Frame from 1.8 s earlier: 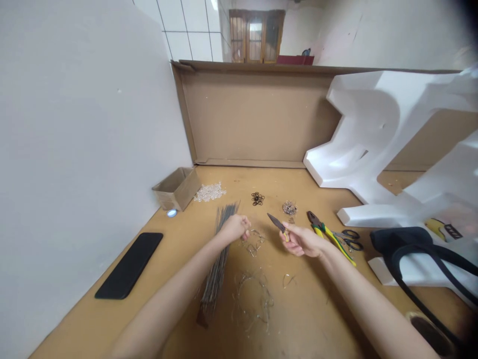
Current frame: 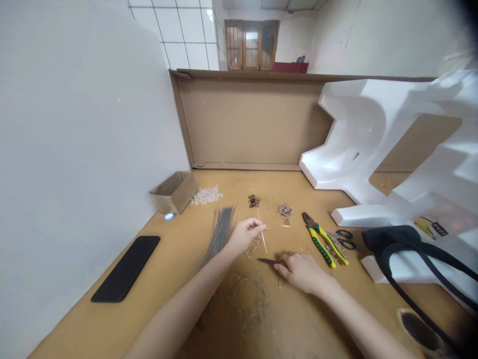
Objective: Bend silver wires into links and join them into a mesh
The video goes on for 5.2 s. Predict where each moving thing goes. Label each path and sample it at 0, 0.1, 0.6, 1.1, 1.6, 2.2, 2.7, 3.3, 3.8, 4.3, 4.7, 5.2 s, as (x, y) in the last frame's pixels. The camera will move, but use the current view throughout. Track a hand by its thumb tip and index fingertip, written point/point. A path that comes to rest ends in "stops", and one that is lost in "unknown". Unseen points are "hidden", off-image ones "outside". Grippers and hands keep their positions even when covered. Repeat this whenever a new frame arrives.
needle-nose pliers with yellow handles: (275, 263) (279, 258) (272, 253) stops
left hand: (267, 227)/(265, 229) (266, 225)/(264, 228) (266, 227)/(267, 229) (267, 227)/(268, 230) (268, 230)/(268, 231) (269, 231)/(269, 229) (264, 235)/(264, 237) (268, 233)/(263, 236) (264, 237)/(261, 241) (265, 235)/(265, 242) (266, 233)/(262, 242) (267, 238)/(264, 245)
right hand: (276, 264)/(280, 267) (280, 260)/(282, 258) (261, 256)/(261, 255) (262, 252)/(263, 253) (265, 256)/(262, 254) (265, 254)/(266, 262) (267, 260)/(269, 269) (266, 258)/(273, 267) (264, 263)/(272, 271) (263, 262)/(259, 268) (263, 261)/(257, 261) (264, 261)/(260, 264)

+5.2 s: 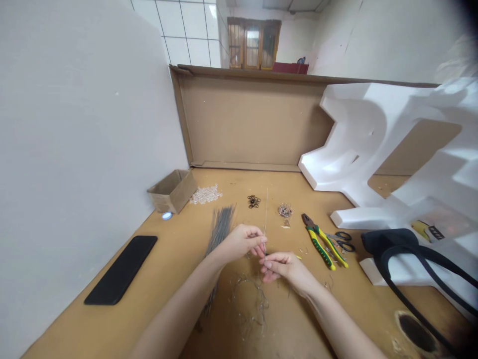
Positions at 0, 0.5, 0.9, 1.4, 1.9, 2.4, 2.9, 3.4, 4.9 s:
thin silver wire: (266, 228) (259, 228) (263, 228) (265, 233) (265, 242) (264, 245) (266, 247) (262, 231) (265, 228)
left hand: (270, 240)/(265, 247) (265, 239)/(259, 248) (265, 239)/(258, 247) (268, 244)/(262, 250) (267, 246)/(260, 253) (268, 248)/(260, 256) (271, 248)/(269, 253) (268, 241)/(262, 255) (268, 233)/(265, 244)
right hand: (266, 263)/(261, 266) (266, 263)/(260, 264) (267, 263)/(262, 265) (266, 264)/(263, 268) (266, 265)/(261, 271) (265, 266)/(258, 271) (267, 267)/(262, 276) (267, 256)/(262, 266) (264, 261)/(259, 266)

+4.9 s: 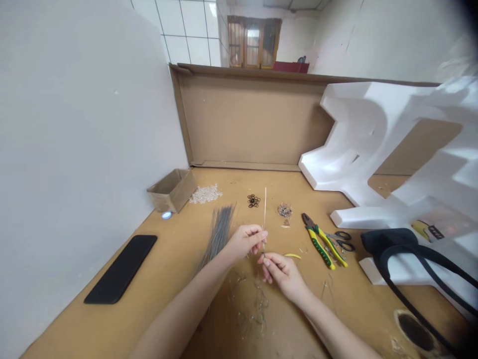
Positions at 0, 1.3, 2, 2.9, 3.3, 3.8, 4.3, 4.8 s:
needle-nose pliers with yellow handles: (279, 256) (279, 256) (260, 226) (263, 227) stops
thin silver wire: (264, 227) (261, 222) (253, 214) (257, 225) stops
left hand: (267, 232)/(264, 243) (259, 228)/(263, 235) (248, 222)/(252, 228) (255, 229)/(260, 236) (255, 229)/(259, 235) (254, 229)/(258, 238) (252, 230)/(257, 237) (253, 226)/(252, 239)
right hand: (264, 260)/(259, 266) (288, 261)/(281, 257) (260, 235)/(254, 236) (263, 236)/(252, 235) (263, 235)/(256, 238) (263, 233)/(260, 240) stops

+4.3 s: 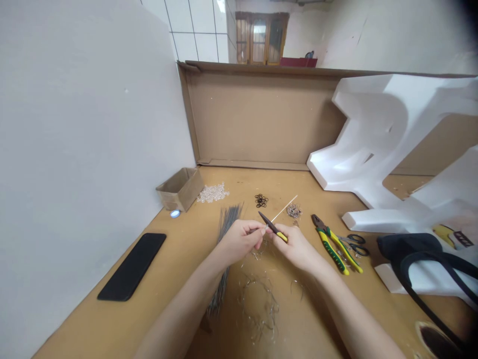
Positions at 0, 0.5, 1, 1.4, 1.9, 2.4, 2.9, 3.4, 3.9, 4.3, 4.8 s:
left hand: (264, 232)/(269, 240) (265, 229)/(264, 242) (264, 226)/(265, 237) (264, 227)/(265, 235) (263, 226)/(265, 235) (264, 227)/(266, 236) (268, 226)/(270, 230) stops
right hand: (272, 235)/(269, 242) (272, 234)/(272, 243) (274, 228)/(274, 232) (274, 229)/(273, 228) (276, 228)/(275, 228) (274, 228)/(272, 232) (272, 230)/(272, 236) (273, 235)/(268, 239) (274, 230)/(273, 239) (275, 229)/(276, 233) (274, 229)/(277, 237)

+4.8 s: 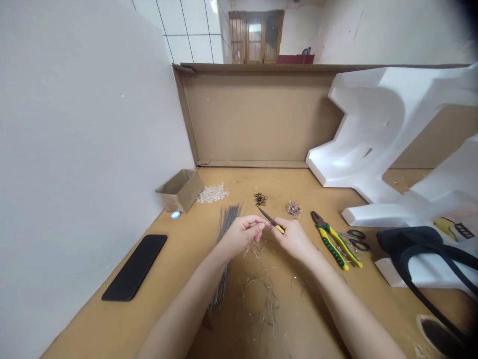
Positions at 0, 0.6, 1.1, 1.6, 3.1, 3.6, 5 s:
needle-nose pliers with yellow handles: (276, 225) (276, 227) (275, 227) (273, 233) (284, 254) stops
thin silver wire: (267, 223) (269, 220) (267, 225) (264, 235) (256, 254) stops
left hand: (266, 224)/(267, 227) (265, 227)/(264, 234) (265, 226)/(265, 231) (265, 233)/(263, 240) (257, 241)/(258, 242) (256, 242)/(257, 239) (259, 246)/(261, 240)
right hand: (272, 226)/(276, 235) (269, 231)/(274, 244) (272, 225)/(275, 237) (268, 235)/(273, 247) (259, 262)/(254, 264) (259, 270)/(254, 266) (260, 272)/(257, 273)

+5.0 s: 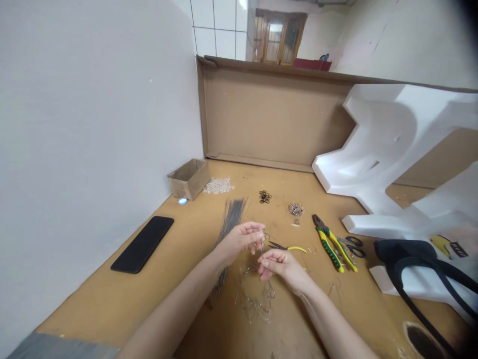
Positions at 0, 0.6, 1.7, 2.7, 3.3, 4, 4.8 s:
thin silver wire: (263, 247) (268, 237) (263, 249) (262, 246) (265, 240) (266, 236) (265, 243)
left hand: (266, 237)/(266, 232) (272, 250)/(270, 250) (265, 234)/(263, 237) (264, 230)/(261, 233) (268, 238)/(265, 241) (271, 244)/(268, 247) (269, 239)/(265, 241)
right hand: (263, 261)/(260, 262) (269, 260)/(267, 262) (262, 264)/(263, 268) (262, 260)/(258, 261) (267, 252)/(263, 254) (270, 255)/(265, 258) (267, 252)/(265, 254)

